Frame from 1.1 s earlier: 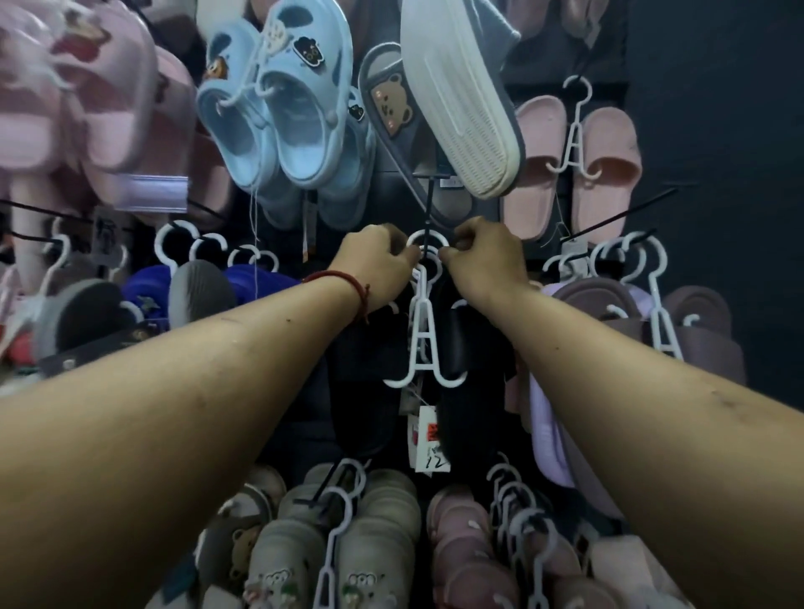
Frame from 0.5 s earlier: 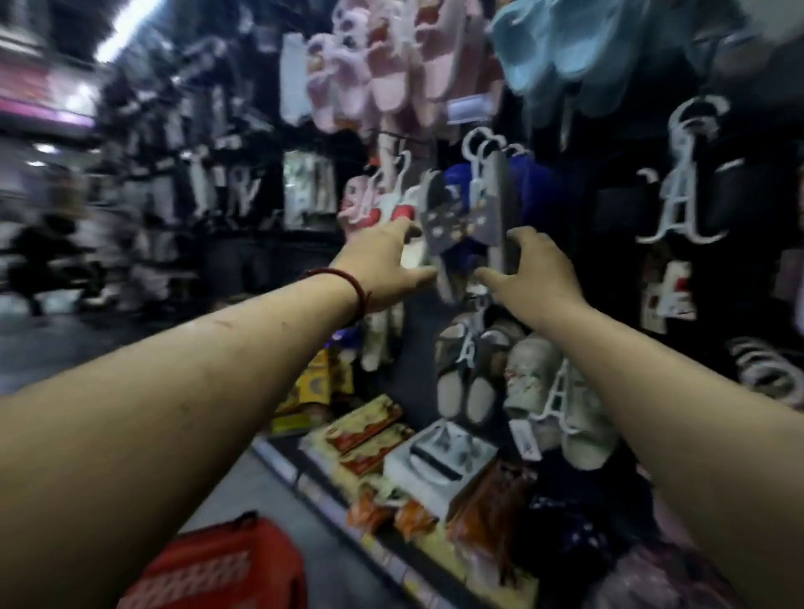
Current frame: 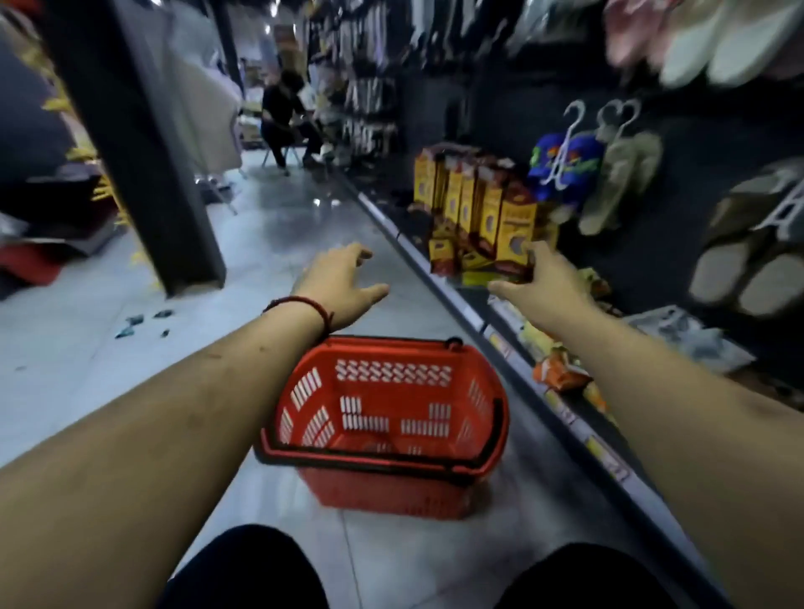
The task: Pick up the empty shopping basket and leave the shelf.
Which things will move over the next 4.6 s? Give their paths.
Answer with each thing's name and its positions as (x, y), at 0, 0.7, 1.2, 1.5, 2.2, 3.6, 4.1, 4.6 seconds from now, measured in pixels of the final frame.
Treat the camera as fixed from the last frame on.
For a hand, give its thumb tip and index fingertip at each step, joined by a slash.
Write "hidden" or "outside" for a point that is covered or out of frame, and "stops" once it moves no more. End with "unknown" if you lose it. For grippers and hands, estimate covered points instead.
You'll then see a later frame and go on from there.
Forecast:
red plastic shopping basket: (387, 421) (363, 333) (255, 11) outside outside (271, 48) (283, 95) (290, 144)
left hand: (390, 287)/(369, 256) (268, 333)/(247, 328) (153, 45)/(135, 49) (169, 2)/(155, 6) (204, 18)/(196, 21) (243, 59)/(240, 61) (258, 92)/(257, 95) (267, 141)/(260, 141)
right hand: (486, 279)/(527, 245) (468, 329)/(483, 330) (383, 23)/(396, 37) outside outside (306, 51)/(307, 52) (313, 96)/(316, 99) (315, 144)/(321, 147)

